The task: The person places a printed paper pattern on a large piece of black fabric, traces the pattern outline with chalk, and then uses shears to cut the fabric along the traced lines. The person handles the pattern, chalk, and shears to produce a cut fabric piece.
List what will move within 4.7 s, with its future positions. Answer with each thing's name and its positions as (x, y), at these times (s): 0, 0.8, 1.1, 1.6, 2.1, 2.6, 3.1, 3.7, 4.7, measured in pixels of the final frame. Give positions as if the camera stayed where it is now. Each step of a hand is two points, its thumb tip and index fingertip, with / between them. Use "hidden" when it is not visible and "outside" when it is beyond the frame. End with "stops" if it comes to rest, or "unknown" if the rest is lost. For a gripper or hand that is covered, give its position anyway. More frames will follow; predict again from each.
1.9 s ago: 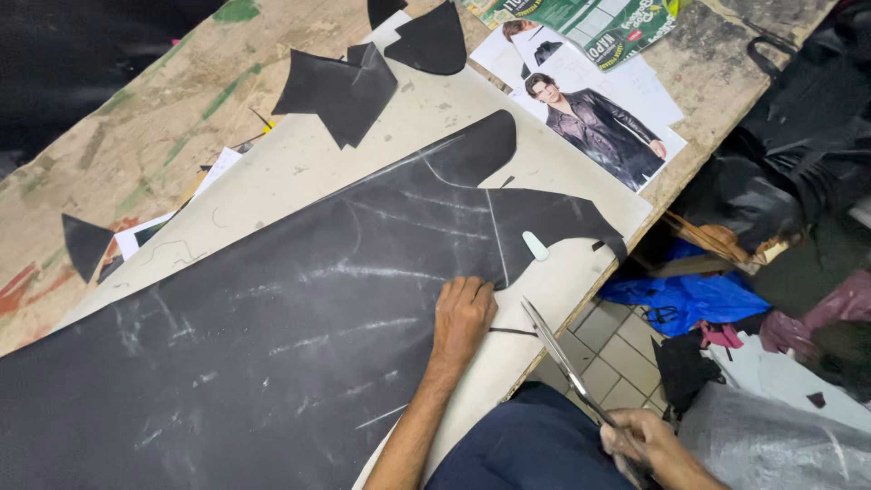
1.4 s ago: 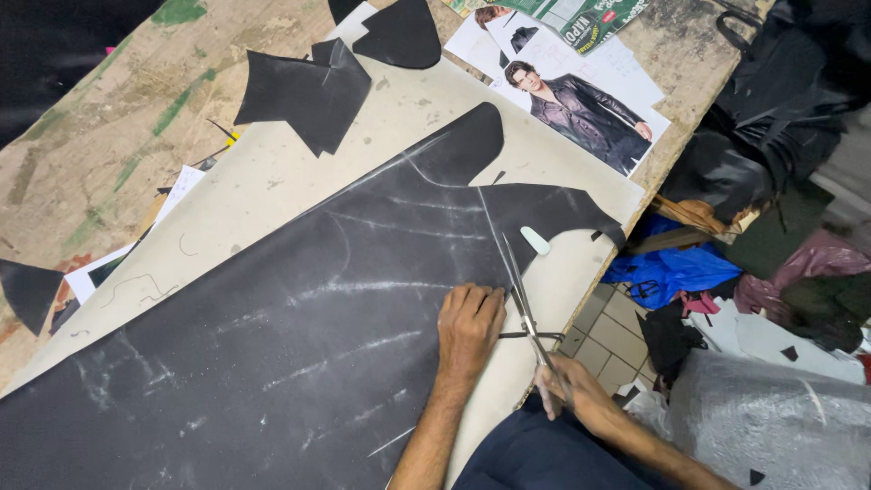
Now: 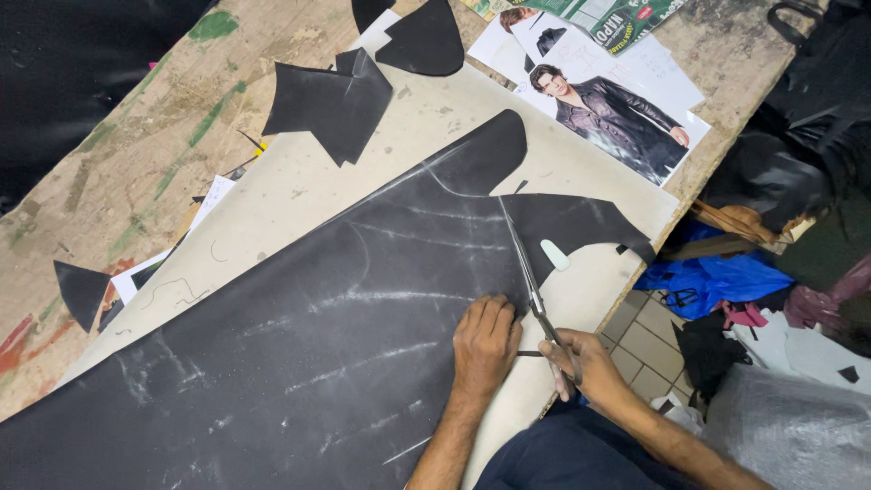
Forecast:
large metal shears: (536, 304) (540, 284) (593, 234) (541, 206) (544, 216) (535, 244) (480, 230) (475, 218) (551, 141)
large black fabric sheet: (252, 384) (244, 425) (257, 444) (300, 472) (315, 486) (250, 479) (228, 452) (227, 413) (255, 473)
rounded folded black fabric offcut: hidden hidden hidden hidden hidden hidden hidden (497, 151) (494, 77)
left hand: (514, 320)/(510, 308) (518, 320)/(511, 304) (549, 267)/(502, 243) (523, 232)/(497, 230) (502, 245)/(489, 242) (461, 249)/(454, 248) (463, 252)/(452, 251) (466, 239)/(459, 240) (451, 216)/(395, 196)
right hand: (541, 344)/(549, 366) (548, 307)/(561, 332) (612, 227)/(644, 256) (574, 215)/(596, 209) (572, 225)/(598, 228) (565, 254)/(587, 269) (492, 240)/(513, 269) (485, 240)/(505, 264) (546, 164)/(581, 164)

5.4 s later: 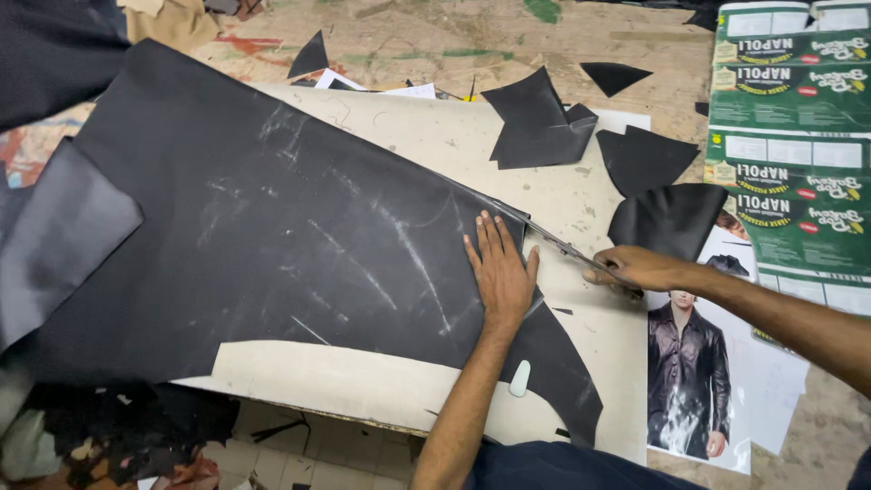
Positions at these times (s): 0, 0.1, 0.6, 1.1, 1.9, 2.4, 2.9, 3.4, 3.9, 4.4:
large metal shears: (574, 253) (567, 246) (565, 242) (562, 242) (537, 225) (519, 215) (515, 216) (552, 263) (538, 452) (490, 425)
large black fabric sheet: (265, 225) (267, 223) (264, 221) (260, 215) (252, 211) (251, 209) (244, 210) (242, 213) (242, 220) (233, 225)
left hand: (537, 249)/(495, 219) (533, 246)/(493, 218) (526, 247)/(490, 219) (526, 247)/(492, 220) (525, 246)/(492, 219) (523, 246)/(491, 220) (521, 248)/(489, 222) (460, 275)/(456, 248) (414, 364)/(408, 339) (426, 360)/(427, 347)
right hand: (587, 275)/(616, 285) (582, 268)/(609, 275) (579, 265)/(605, 269) (578, 268)/(608, 270) (542, 245)/(574, 249) (524, 238)/(552, 241) (522, 240)/(552, 240) (572, 304)/(599, 313) (601, 463)/(588, 488) (486, 479)/(507, 489)

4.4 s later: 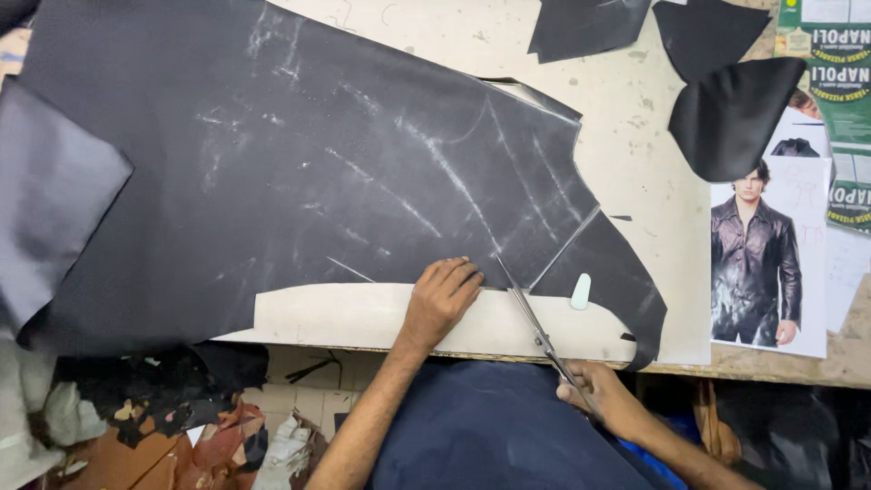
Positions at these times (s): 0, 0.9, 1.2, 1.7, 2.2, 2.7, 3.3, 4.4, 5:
large metal shears: (544, 342) (539, 321) (537, 314) (528, 291) (512, 261) (495, 231) (478, 211) (478, 209) (477, 229)
large black fabric sheet: (252, 170) (240, 154) (244, 143) (248, 124) (239, 121) (230, 112) (226, 110) (222, 163) (217, 197)
left hand: (477, 289)/(477, 276) (478, 283)/(482, 275) (478, 282)/(483, 274) (479, 279)/(482, 272) (478, 278)/(479, 272) (475, 277)/(477, 269) (475, 274)/(474, 269) (447, 280)/(446, 275) (343, 207)/(340, 200)
right hand: (549, 391)/(566, 396) (550, 363)/(565, 380) (550, 353)/(557, 370) (540, 327)/(553, 346) (525, 290)/(535, 306) (507, 261)/(522, 277) (483, 242)/(508, 256) (484, 227)/(503, 251) (465, 248)/(490, 268)

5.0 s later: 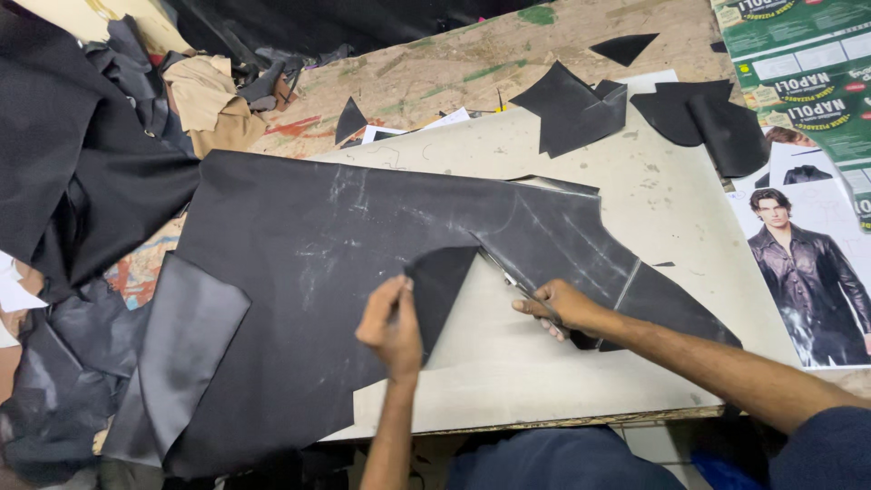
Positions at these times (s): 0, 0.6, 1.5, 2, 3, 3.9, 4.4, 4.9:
large metal shears: (521, 287) (427, 278) (379, 216) (385, 223) (408, 230) (460, 228) (473, 216) (533, 445)
large black fabric sheet: (306, 293) (247, 211) (270, 140) (269, 143) (264, 139) (262, 140) (262, 140) (250, 307)
chalk-marked black fabric panel: hidden hidden hidden hidden hidden (508, 201) (508, 201) (526, 206)
left hand: (406, 283)/(402, 277) (419, 147)/(420, 128) (468, 165)/(458, 154) (466, 164)/(460, 157) (465, 158)/(460, 155) (463, 159)/(460, 156) (463, 156)/(458, 154) (515, 189)/(524, 171)
right hand: (515, 306)/(542, 321) (434, 283)/(416, 316) (375, 219)/(352, 234) (373, 223)/(356, 241) (394, 230)/(382, 254) (451, 236)/(446, 269) (460, 226)/(466, 253) (493, 464)/outside

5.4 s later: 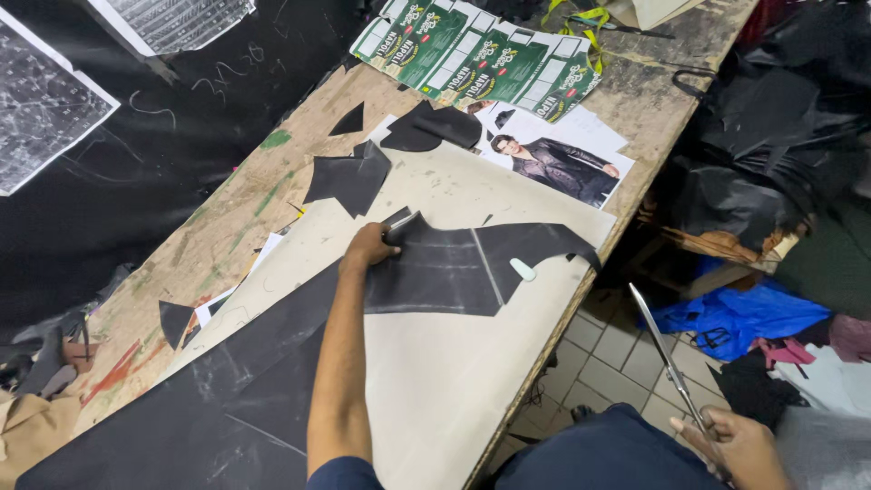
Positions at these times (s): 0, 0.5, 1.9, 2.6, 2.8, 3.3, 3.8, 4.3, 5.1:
large metal shears: (676, 380) (641, 347) (587, 408) (572, 409) (572, 408) (575, 406) (579, 409) (581, 428) (562, 445)
chalk-marked black fabric panel: (433, 269) (311, 201) (456, 403) (457, 404) (457, 402) (456, 399) (455, 393) (458, 385) (436, 381)
left hand: (400, 251)/(393, 233) (275, 254)/(265, 249) (524, 407)/(531, 408) (526, 409)/(536, 408) (526, 408)/(537, 408) (568, 418)/(552, 432) (518, 414)/(515, 395) (507, 405)/(507, 394) (478, 383)/(481, 384)
right hand: (678, 426)/(700, 440) (656, 390)/(680, 399) (629, 435)/(628, 434) (614, 440)/(623, 436) (616, 440)/(627, 432) (618, 433)/(631, 430) (616, 436)/(634, 439) (613, 470)/(630, 476) outside

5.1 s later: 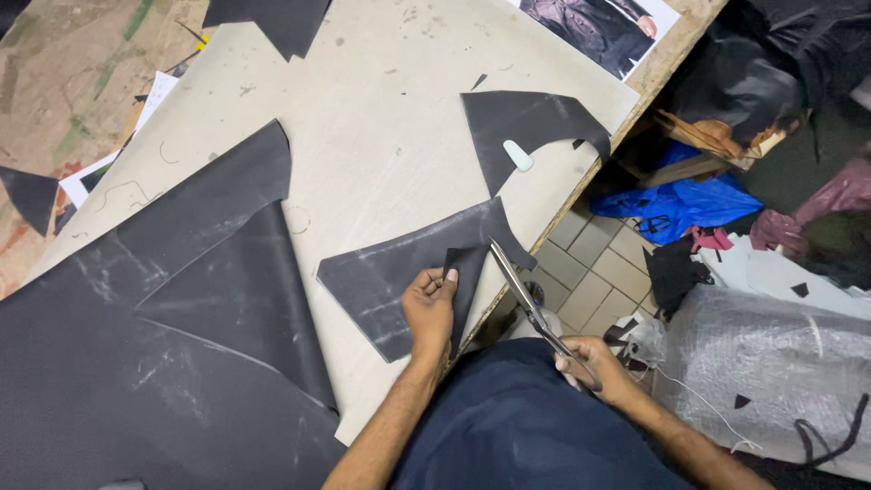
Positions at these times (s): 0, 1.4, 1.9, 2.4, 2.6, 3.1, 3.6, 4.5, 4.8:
large metal shears: (536, 317) (493, 286) (497, 282) (487, 280) (491, 275) (496, 275) (497, 287) (618, 52) outside
chalk-marked black fabric panel: (408, 276) (411, 260) (430, 250) (437, 254) (440, 252) (449, 247) (441, 255) (402, 111) outside
left hand: (453, 270)/(456, 271) (455, 265)/(460, 267) (468, 264)/(475, 270) (465, 262)/(466, 270) (464, 266)/(468, 272) (473, 264)/(478, 272) (470, 270)/(474, 274) (384, 60)/(397, 34) outside
right hand: (554, 360)/(562, 370) (487, 322)/(486, 339) (485, 303)/(470, 323) (475, 297)/(457, 308) (475, 298)/(454, 303) (481, 292)/(462, 293) (484, 310)/(478, 336) (598, 77)/(628, 85) (610, 20)/outside

